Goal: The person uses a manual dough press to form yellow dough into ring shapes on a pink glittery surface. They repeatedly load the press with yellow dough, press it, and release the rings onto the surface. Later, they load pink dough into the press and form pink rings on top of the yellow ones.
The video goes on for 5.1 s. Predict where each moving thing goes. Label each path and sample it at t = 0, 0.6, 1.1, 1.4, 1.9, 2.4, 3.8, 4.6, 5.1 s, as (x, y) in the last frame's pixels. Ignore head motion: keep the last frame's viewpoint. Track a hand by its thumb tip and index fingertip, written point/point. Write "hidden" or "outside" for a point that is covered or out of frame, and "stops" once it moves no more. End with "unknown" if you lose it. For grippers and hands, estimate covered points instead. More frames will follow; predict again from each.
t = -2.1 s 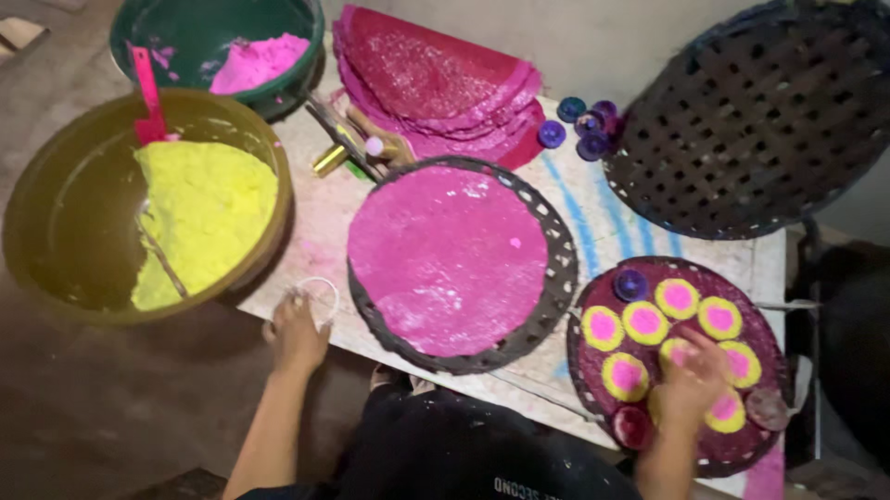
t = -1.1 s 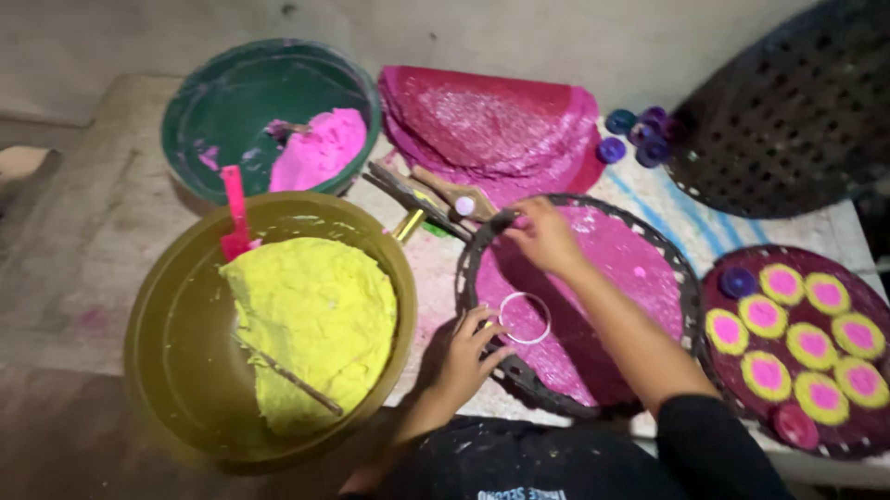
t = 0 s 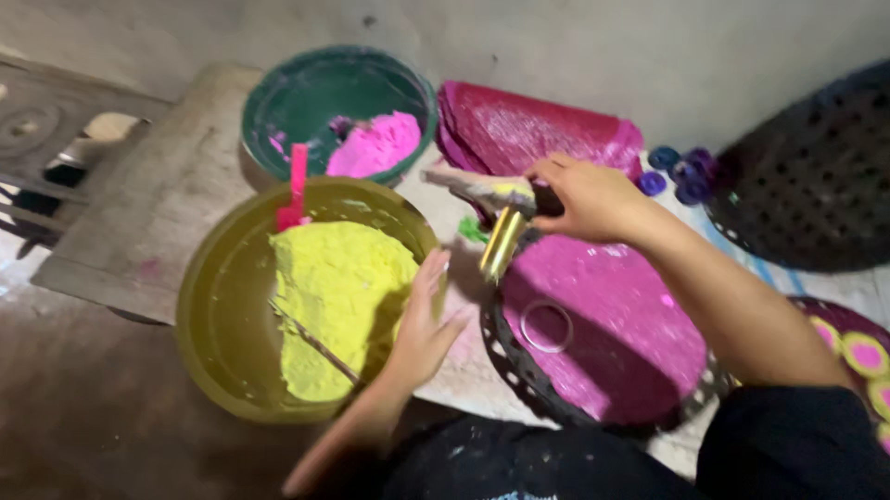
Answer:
wooden dough press half with brass barrel: (509, 211) outside outside (339, 462) (145, 338) (172, 355) (204, 334) (186, 279) (210, 257)
wooden dough press half with white plunger: (512, 187) outside outside (490, 498) (165, 247) (157, 284) (247, 259) (176, 211) (191, 191)
wooden-handled dough knife: (320, 347) (320, 347) (320, 347) (320, 347) (320, 347) (297, 268) (309, 272) (279, 317) (298, 300)
left hand: (468, 314)/(458, 278) outside/(662, 499) outside (371, 462)/(393, 440) (197, 330)/(194, 314) (206, 336)/(178, 321) (225, 310)/(201, 275) (208, 272)/(171, 243) (220, 249)/(138, 213)
right hand: (533, 228)/(527, 186) outside/(721, 484) outside (551, 499)/(555, 455) (282, 297)/(279, 271) (313, 266)/(305, 253) (322, 268)/(311, 266) (315, 330)/(279, 301) (320, 318)/(299, 285)

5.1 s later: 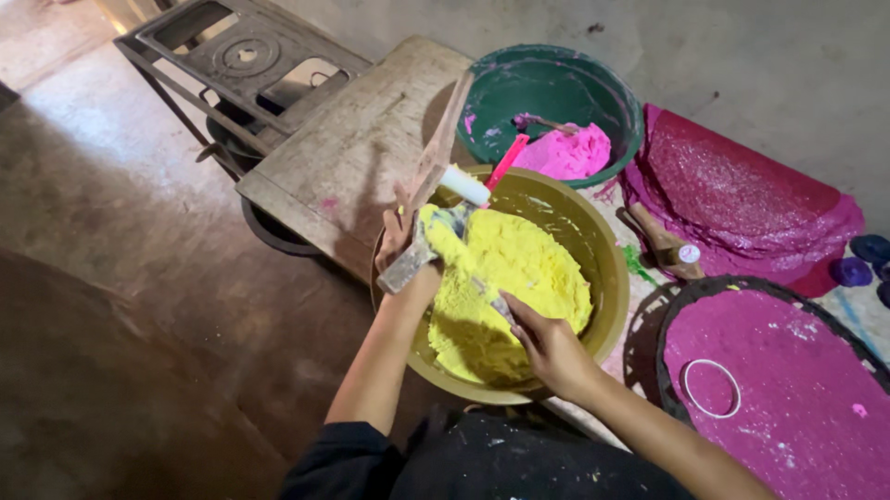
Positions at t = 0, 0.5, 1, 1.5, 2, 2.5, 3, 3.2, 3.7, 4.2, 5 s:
wooden dough press half with brass barrel: (438, 236) (443, 238) (452, 281) (460, 310) (452, 304) (452, 287) (418, 242) (432, 246) (389, 259) (390, 229) (644, 408)
wooden dough press half with white plunger: (442, 172) (449, 172) (497, 231) (518, 275) (510, 263) (499, 236) (436, 175) (440, 171) (460, 222) (424, 155) (862, 428)
wooden-handled dough knife: (498, 303) (509, 289) (496, 242) (576, 319) (573, 320) (569, 306) (486, 302) (507, 263) (548, 198) (504, 244) (474, 316)
left hand: (448, 232)/(401, 181) (445, 239)/(437, 197) (477, 280)/(473, 255) (471, 306)/(474, 276) (467, 311)/(474, 262) (463, 298)/(460, 240) (438, 252)/(410, 204) (440, 247)/(424, 210) (406, 296)/(414, 267) (425, 259)/(424, 221) (671, 469)/(681, 423)
right hand: (518, 329)/(508, 290) (533, 309)/(520, 278) (523, 255)/(516, 241) (513, 323)/(504, 303) (509, 316)/(509, 305) (507, 305)/(508, 295) (496, 314)/(477, 272) (511, 296)/(498, 263) (576, 224)/(558, 188) (507, 249)/(494, 215) outside

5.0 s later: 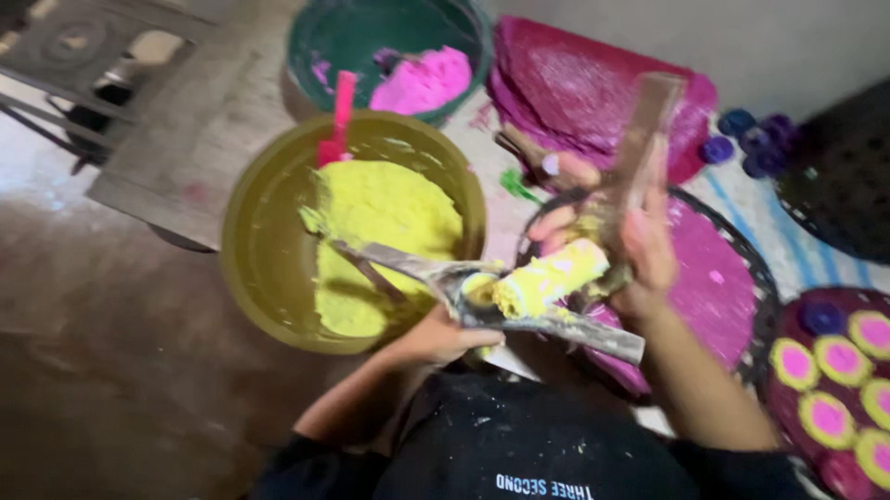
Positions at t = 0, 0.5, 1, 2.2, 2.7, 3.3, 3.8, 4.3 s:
white plastic ring mold: (575, 276) (575, 276) (586, 286) (599, 286) (599, 286) (599, 286) (607, 289) (593, 280)
wooden dough press half with brass barrel: (480, 293) (599, 380) (653, 297) (607, 281) (615, 268) (612, 289) (754, 304) (798, 336)
wooden dough press half with white plunger: (601, 250) (651, 389) (739, 299) (638, 263) (648, 259) (648, 279) (819, 321) (862, 366)
left hand: (504, 340)/(517, 298) (636, 414)/(641, 387) (611, 293)/(620, 233) (538, 199)/(561, 195) (552, 195)/(573, 195) (559, 207)/(583, 212) (593, 327)/(616, 254) (570, 234)/(567, 196)
right hand: (635, 221)/(630, 132) (659, 407)/(656, 364) (802, 351)/(699, 373) (676, 285)/(683, 354) (676, 282)/(699, 337) (687, 304)/(697, 353) (855, 370)/(745, 356) outside/(769, 379)

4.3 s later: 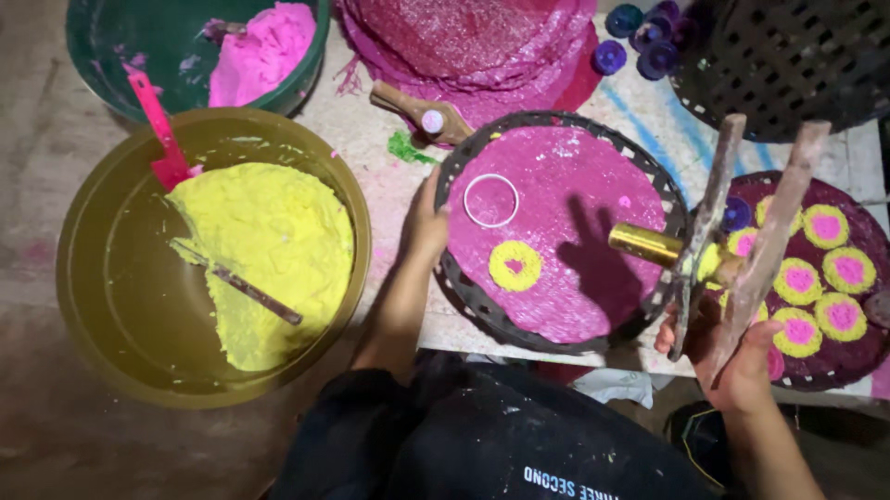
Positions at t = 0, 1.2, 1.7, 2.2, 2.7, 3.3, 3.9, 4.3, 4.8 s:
white plastic ring mold: (491, 200) (491, 200) (491, 200) (491, 200) (488, 248) (520, 193) (484, 190) stops
woven tray with pink glittery mat: (559, 233) (536, 218) stops
wooden dough press half with brass barrel: (690, 254) (507, 256) (494, 250) (473, 243) (582, 227) (686, 281) outside (220, 466) (17, 415)
wooden dough press half with white plunger: (751, 271) (530, 230) (512, 229) (485, 222) (617, 218) (730, 285) outside (493, 471) outside
left hand: (455, 201)/(439, 159) (397, 175)/(430, 179) (400, 188)/(417, 194) (380, 170)/(397, 182) (488, 261)/(473, 199) (549, 253)/(555, 151) outside/(587, 487) outside/(321, 456) (79, 392)/(62, 377)
right hand: (786, 325)/(675, 300) (567, 238)/(583, 287) (539, 241)/(570, 270) (516, 240)/(529, 249) (656, 248)/(636, 282) (715, 352)/(676, 352) outside (559, 462)/(554, 416) (125, 299)/(66, 269)

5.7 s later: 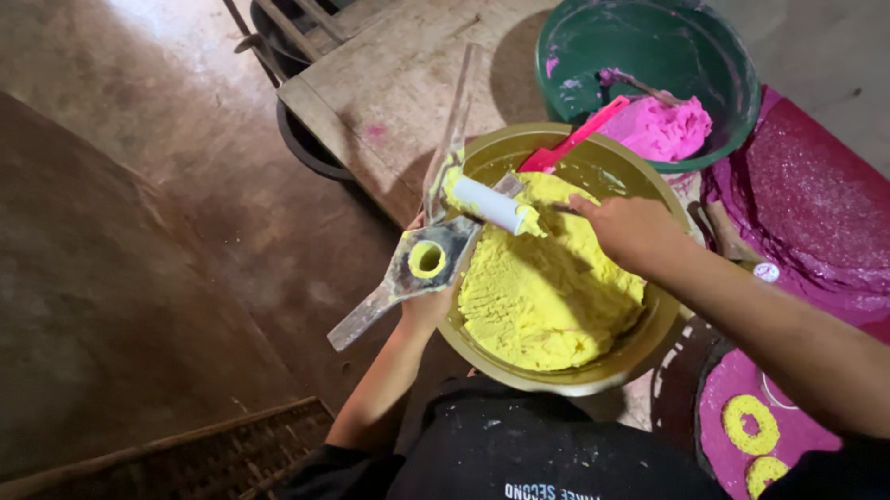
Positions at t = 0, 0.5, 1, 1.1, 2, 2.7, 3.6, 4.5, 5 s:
wooden dough press half with brass barrel: (427, 260) (433, 256) (471, 244) (498, 257) (511, 228) (522, 267) (463, 248) (728, 449) outside
wooden dough press half with white plunger: (459, 187) (461, 184) (505, 181) (553, 201) (544, 163) (581, 209) (501, 195) outside outside
wooden-handled dough knife: (567, 210) (547, 293) (626, 324) (642, 300) (560, 292) (607, 285) (655, 308) (513, 240) (513, 240)
left hand: (458, 258)/(440, 226) (464, 248)/(443, 219) (496, 245)/(477, 204) (520, 264)/(505, 211) (519, 237)/(512, 204) (518, 248)/(512, 190) (481, 254)/(488, 219) (749, 481)/(745, 448) outside
right hand: (598, 225)/(581, 210) (558, 316)/(542, 298) (680, 358)/(632, 326) (701, 333)/(661, 303) (612, 347)/(602, 292) (647, 314)/(638, 310) (652, 338)/(640, 315) outside outside

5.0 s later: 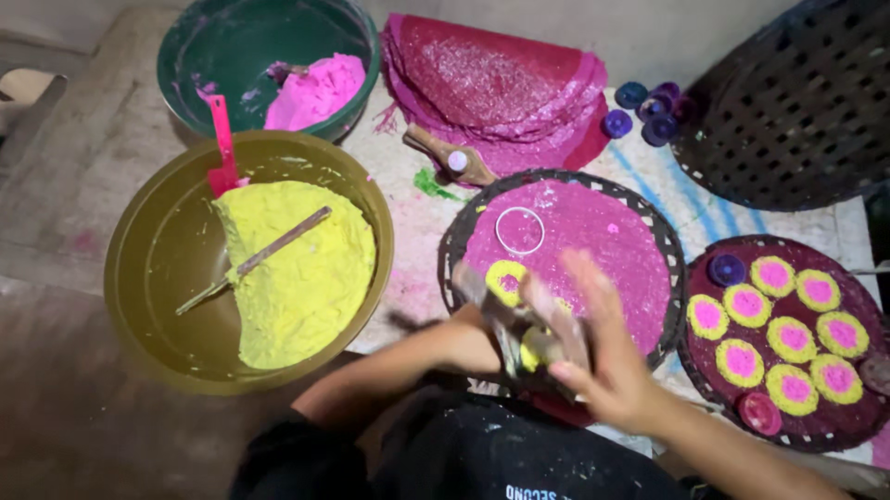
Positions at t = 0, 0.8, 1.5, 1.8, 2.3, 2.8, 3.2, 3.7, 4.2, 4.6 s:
white plastic ring mold: (520, 231) (520, 231) (533, 265) (526, 266) (526, 266) (526, 266) (526, 266) (525, 264) (545, 224) (537, 255)
woven tray with pink glittery mat: (563, 275) (587, 272) (589, 258) (586, 255) (586, 255) (586, 255) (586, 255) (586, 255) (586, 255) (605, 260)
wooden dough press half with brass barrel: (515, 340) (659, 286) (640, 279) (552, 317) (534, 265) (536, 257) (520, 254) (643, 258) (724, 291) (724, 296)
wooden dough press half with white plunger: (563, 337) (727, 319) (697, 298) (599, 299) (565, 241) (567, 239) (547, 238) (697, 258) (784, 313) (782, 317)
left hand: (538, 362)/(546, 340) (484, 261)/(474, 230) (528, 290)/(531, 252) (485, 199)/(549, 189) (459, 181)/(478, 174) (469, 183)/(487, 178) (455, 167)/(471, 169) (523, 281)/(531, 217) (534, 244)/(537, 185) (506, 269)/(511, 240)
right hand: (568, 365)/(581, 286) (690, 386)/(657, 335) (672, 364)/(634, 331) (636, 335)/(583, 360) (603, 254)/(590, 308) (594, 253)/(599, 299) (575, 257)/(587, 302) (741, 281)/(673, 307) (805, 357)/(695, 338) (799, 359)/(693, 337)

